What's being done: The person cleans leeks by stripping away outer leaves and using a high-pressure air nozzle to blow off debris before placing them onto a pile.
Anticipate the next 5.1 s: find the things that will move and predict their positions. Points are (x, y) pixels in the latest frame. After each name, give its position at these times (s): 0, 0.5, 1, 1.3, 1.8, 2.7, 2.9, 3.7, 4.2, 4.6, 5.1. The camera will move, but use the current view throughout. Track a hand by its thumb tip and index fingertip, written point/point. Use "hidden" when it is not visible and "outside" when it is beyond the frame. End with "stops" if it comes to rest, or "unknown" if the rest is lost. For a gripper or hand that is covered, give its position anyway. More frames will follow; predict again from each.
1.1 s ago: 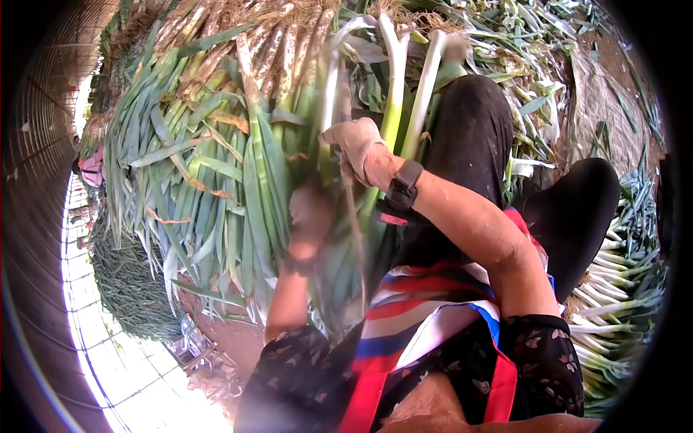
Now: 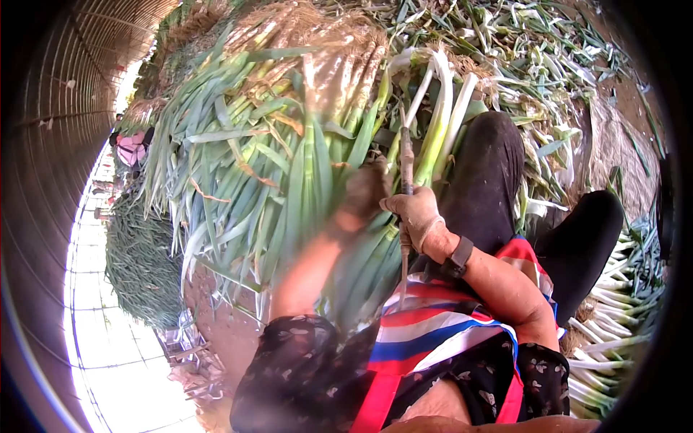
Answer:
air nozzle with hose: (407, 179) (353, 190) (359, 187) (368, 193) (376, 203) (377, 171) (383, 168) (409, 181) (429, 181) (354, 178) (355, 213)
thin leek: (398, 139) (389, 156) stops
long leek with green leaves: (311, 141) (310, 142) (326, 139) (340, 141) (358, 155) (349, 187) (347, 193) (368, 194) (449, 156) stops
leek with loose outer leaves: hidden hidden hidden hidden (331, 160) (331, 160) (331, 160) (331, 160) (340, 131) (330, 149) (333, 159)
left hand: (381, 173)/(379, 167) (312, 149)/(302, 147) (333, 149)/(314, 143) (346, 161)/(335, 152) (355, 166)/(351, 165) (347, 217)/(338, 210) (334, 225)/(336, 218) (364, 219)/(366, 206) (357, 143)/(353, 143) (326, 171)/(322, 174) (334, 176)/(320, 174)
right hand: (383, 200)/(393, 203) (346, 218)/(355, 215) (349, 216)/(358, 214) (357, 219)/(365, 220) (361, 227)/(367, 231) (363, 192)/(372, 200) (367, 191)/(380, 199) (394, 203)/(404, 206) (404, 203)/(411, 207) (337, 215)/(347, 217) (345, 234)/(345, 241)

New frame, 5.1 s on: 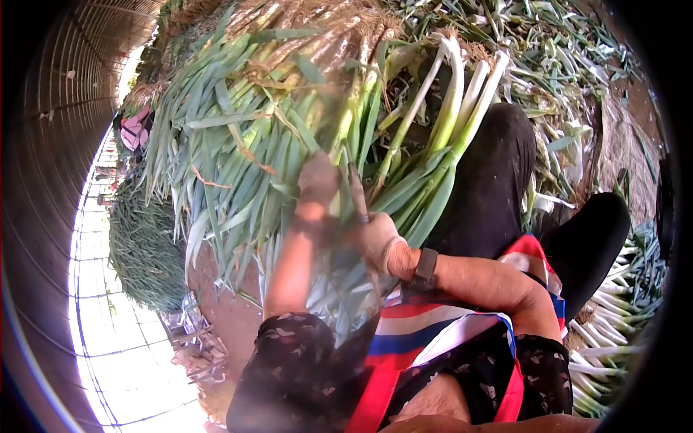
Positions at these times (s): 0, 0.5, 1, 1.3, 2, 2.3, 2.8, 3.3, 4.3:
air nozzle with hose: (360, 202) (362, 202) (367, 162) (364, 147) (369, 175) (379, 189) (426, 174) (455, 172) (459, 125)
leek with loose outer leaves: (338, 146) (341, 143) (341, 161) (340, 171) (327, 162) (330, 163) (388, 205) (408, 173) (431, 197)
left hand: (339, 163)/(324, 160) (339, 155)/(335, 154) (343, 197)/(339, 191) (339, 215)/(333, 204) (327, 191)/(328, 184) (337, 197)/(337, 189) (370, 248)/(377, 229) (397, 201)/(398, 190) (431, 220)/(430, 213)
right hand: (349, 224)/(349, 230) (344, 233)/(348, 234) (353, 198)/(353, 192) (349, 181)/(353, 182) (353, 202)/(364, 207) (364, 221)/(369, 219) (393, 235)/(392, 224) (426, 199)/(439, 209) (447, 91)/(450, 105)

